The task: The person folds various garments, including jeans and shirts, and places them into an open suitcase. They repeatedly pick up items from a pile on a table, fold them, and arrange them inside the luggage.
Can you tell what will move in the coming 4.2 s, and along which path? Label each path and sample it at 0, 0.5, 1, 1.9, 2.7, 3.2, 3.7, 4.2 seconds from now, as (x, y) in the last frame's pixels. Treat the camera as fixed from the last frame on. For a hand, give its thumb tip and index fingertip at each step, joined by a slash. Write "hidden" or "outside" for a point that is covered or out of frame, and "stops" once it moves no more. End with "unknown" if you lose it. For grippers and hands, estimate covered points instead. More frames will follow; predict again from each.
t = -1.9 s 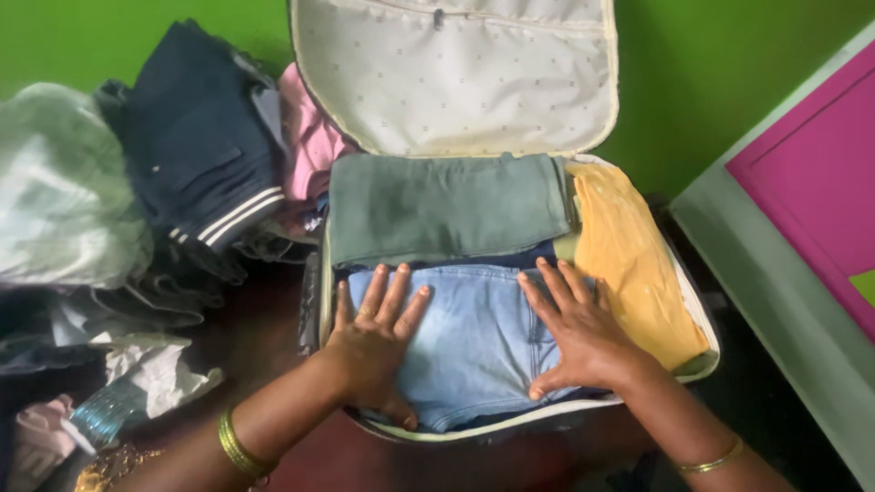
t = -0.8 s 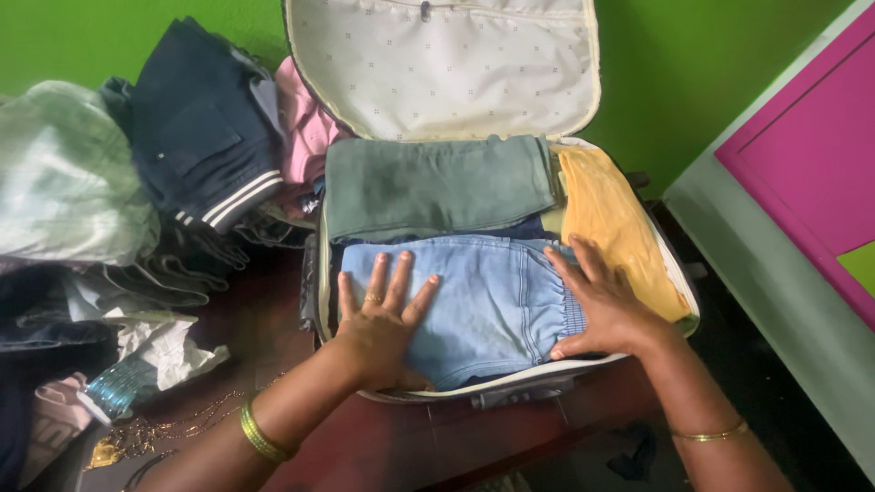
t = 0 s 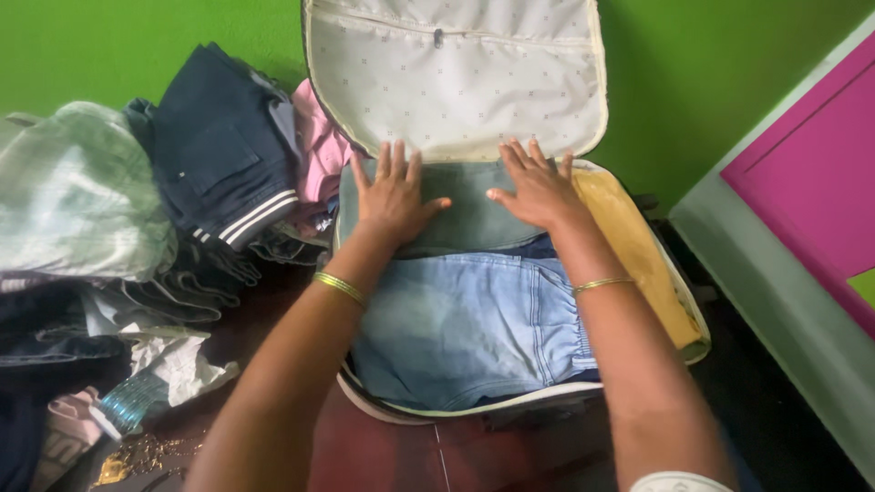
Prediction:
left hand: (450, 204)/(415, 148) (443, 210)/(405, 167) (443, 216)/(404, 176) (443, 211)/(400, 168) (439, 210)/(400, 168) (448, 310)/(428, 194) (413, 422)/(430, 283) (427, 416)/(432, 288)
right hand: (490, 195)/(504, 147) (485, 202)/(496, 168) (476, 193)/(491, 175) (570, 188)/(591, 164) (553, 236)/(566, 195) (506, 333)/(515, 262) (516, 381)/(510, 266) (496, 360)/(497, 254)

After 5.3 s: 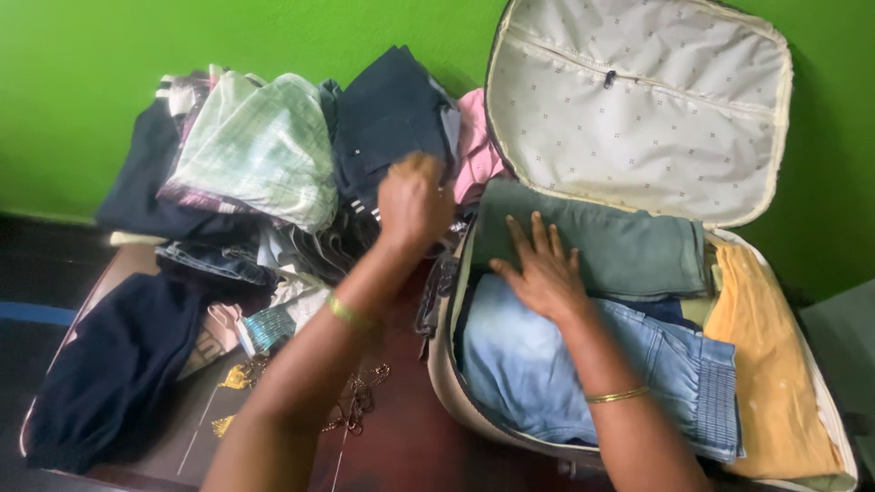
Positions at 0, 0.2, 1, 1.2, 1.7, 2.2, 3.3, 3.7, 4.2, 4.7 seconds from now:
navy pants with white-striped waistband: (388, 120) (386, 113) (381, 103) (383, 104) (380, 110) (382, 106) (413, 135) (471, 214) (466, 266) (464, 275)
left hand: (446, 185)/(439, 173) (447, 156)/(428, 130) (412, 135)/(409, 113) (425, 138)/(424, 133) (444, 155)/(429, 148) (427, 144)/(425, 119) (436, 161)/(449, 125) (469, 379)/(472, 369) (500, 439)/(499, 400) (513, 455)/(521, 412)
right hand: (493, 264)/(513, 216) (492, 263)/(511, 216) (491, 262)/(510, 216) (490, 261)/(509, 215) (489, 262)/(509, 215) (491, 261)/(510, 215) (512, 233)/(513, 213) (590, 188)/(516, 188) (481, 253)/(533, 183) (469, 252)/(500, 235)

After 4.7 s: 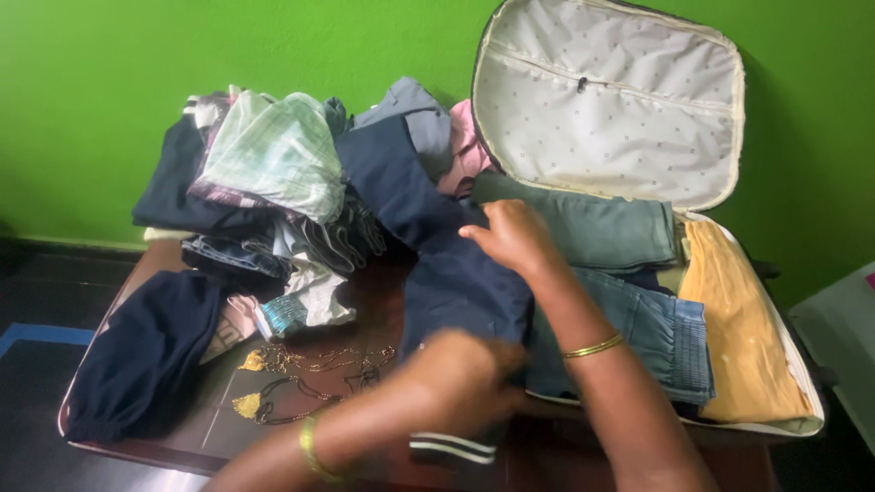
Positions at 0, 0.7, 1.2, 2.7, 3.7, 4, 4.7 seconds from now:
navy pants with white-striped waistband: (458, 260) (448, 268) (443, 281) (604, 185) (583, 223) (561, 220) (562, 222)
left hand: (506, 401)/(512, 366) (395, 196)/(399, 201) (392, 173)/(407, 184) (570, 102)/(501, 65) (501, 200)/(489, 179) (496, 191)/(490, 165) (488, 189)/(470, 169)
right hand: (459, 234)/(486, 219) (469, 231)/(475, 202) (467, 240)/(455, 213) (665, 219)/(732, 111) (539, 265)/(529, 225) (566, 219)/(579, 193) (622, 224)/(644, 196)

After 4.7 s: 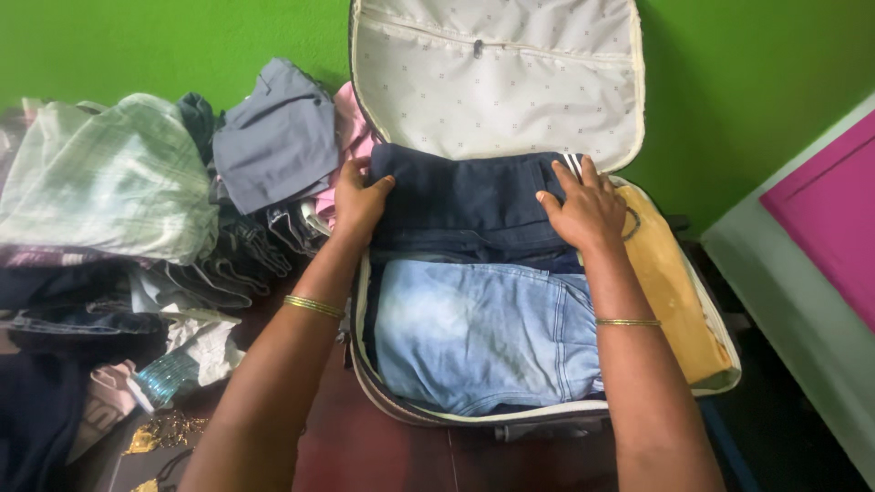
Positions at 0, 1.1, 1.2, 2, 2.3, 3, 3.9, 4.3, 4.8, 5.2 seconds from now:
navy pants with white-striped waistband: (479, 205) (567, 51) (525, 114) (489, 209) stops
left hand: (392, 180)/(369, 159) (369, 157)/(396, 164) (358, 157)/(404, 161) (401, 203)/(373, 170) (446, 180)/(431, 136) (454, 179)/(434, 156) (448, 191)/(434, 163) stops
right hand: (539, 198)/(557, 164) outside (677, 74)/(681, 68) (596, 195)/(600, 168) (580, 172)/(588, 150) (540, 185)/(552, 156) (532, 202)/(552, 162) (647, 179)/(641, 164) (621, 205)/(613, 196) (543, 179)/(555, 150)

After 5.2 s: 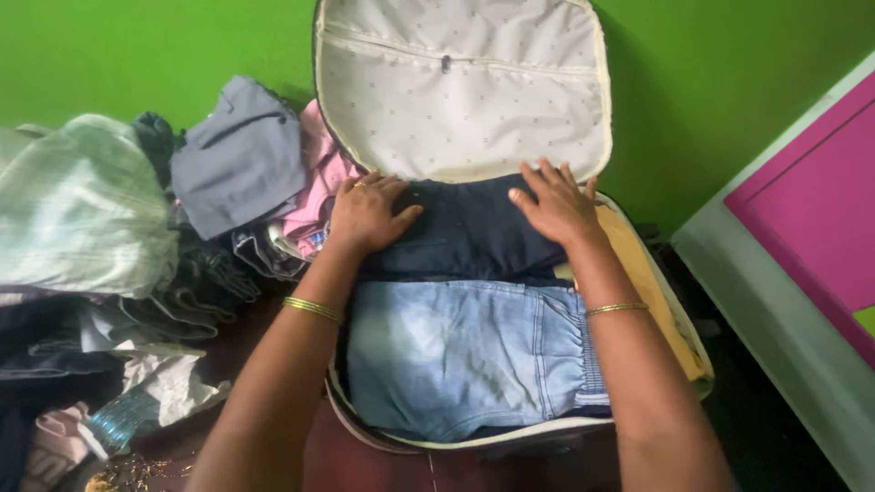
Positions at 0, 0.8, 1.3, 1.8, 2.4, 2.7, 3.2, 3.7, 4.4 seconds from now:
left hand: (418, 211)/(403, 181) (406, 202)/(379, 172) (412, 234)/(384, 189) (412, 239)/(386, 195) (396, 232)/(385, 197) (398, 232)/(385, 196) (398, 229)/(385, 193) (399, 230)/(384, 193) (302, 204)/(292, 182)
right hand: (512, 194)/(524, 165) (507, 203)/(521, 173) (453, 226)/(466, 188) (450, 236)/(467, 198) (408, 239)/(416, 201) (410, 236)/(416, 201) (438, 240)/(450, 202) stops

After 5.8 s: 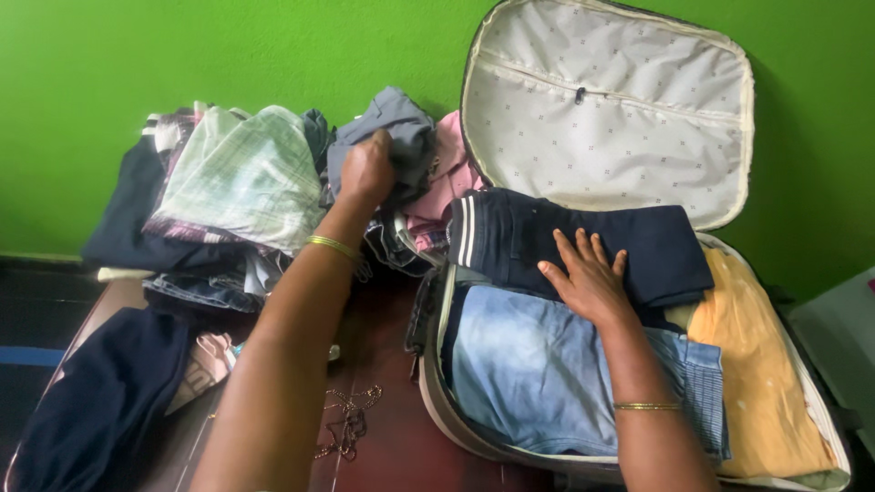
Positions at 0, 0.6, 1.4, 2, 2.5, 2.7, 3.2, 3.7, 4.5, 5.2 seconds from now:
pale green plaid garment: (243, 175) (243, 175) (243, 175) (243, 175) (237, 180) (235, 172) (242, 171) (242, 162) (335, 241) (562, 294)
left hand: (383, 155)/(387, 143) (426, 193)/(413, 161) (421, 163)/(409, 120) (236, 212)/(252, 178) (237, 221)/(219, 196) (203, 219)/(173, 191) (182, 194)/(169, 177) (164, 171)/(158, 160) (298, 231)/(341, 208) (402, 259)/(446, 232)
right hand: (542, 265)/(559, 231) (542, 265)/(560, 232) (542, 265)/(559, 231) (549, 257)/(564, 225) (273, 256)/(274, 201) (234, 234)/(244, 189) (231, 225)/(246, 192) (284, 199)/(263, 170) (400, 209)/(337, 207) (740, 327)/(686, 330)

